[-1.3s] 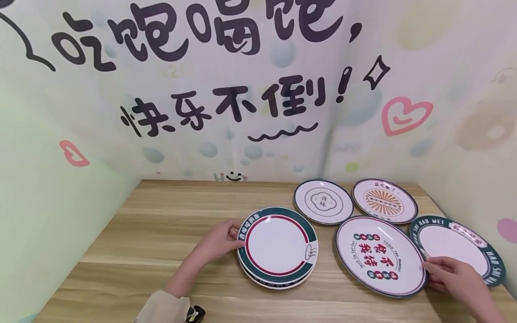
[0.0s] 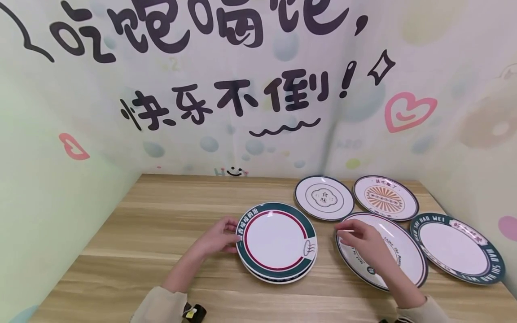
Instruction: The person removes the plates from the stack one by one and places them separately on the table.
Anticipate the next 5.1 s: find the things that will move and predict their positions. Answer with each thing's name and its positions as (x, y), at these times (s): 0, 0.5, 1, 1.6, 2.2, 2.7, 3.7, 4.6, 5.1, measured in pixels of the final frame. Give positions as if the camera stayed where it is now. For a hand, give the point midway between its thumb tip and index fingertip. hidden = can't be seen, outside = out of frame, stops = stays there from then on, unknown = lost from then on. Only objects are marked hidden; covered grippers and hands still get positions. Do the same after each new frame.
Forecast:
teal-rimmed plate with red ring: (276, 240) (275, 240) (264, 231) (239, 205) (225, 196) (225, 196) (230, 194) stops
left hand: (240, 232) (238, 229) (228, 222) (207, 207) (196, 204) (197, 203) (202, 205) (237, 224) (247, 230)
right hand: (335, 229) (313, 233) (308, 236) (306, 241) stops

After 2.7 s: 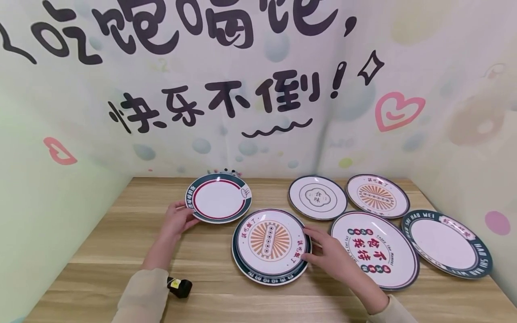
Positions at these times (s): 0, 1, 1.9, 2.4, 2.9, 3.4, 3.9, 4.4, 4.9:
white plate with orange sunburst: (271, 241) (271, 241) (271, 241) (270, 242) (268, 242) (256, 242) (233, 235) (196, 211) (169, 197)
left hand: (190, 206) (195, 208) (231, 226) (242, 232) (239, 232) (228, 228) (204, 222) (167, 212) (143, 208)

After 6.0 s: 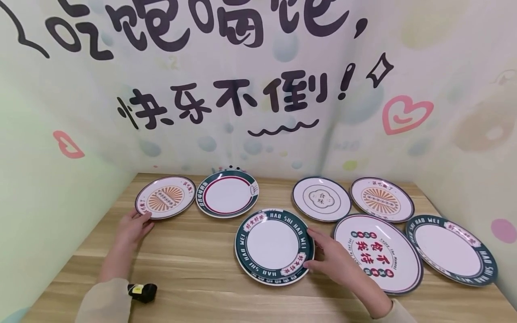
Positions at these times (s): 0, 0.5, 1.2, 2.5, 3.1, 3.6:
teal-rimmed plate with HAO SHI HAO WEI lettering: (275, 245) (275, 245) (275, 245) (275, 245) (259, 242) (211, 241)
left hand: (146, 210) (140, 204) (176, 205) (243, 236) (229, 226) (180, 227)

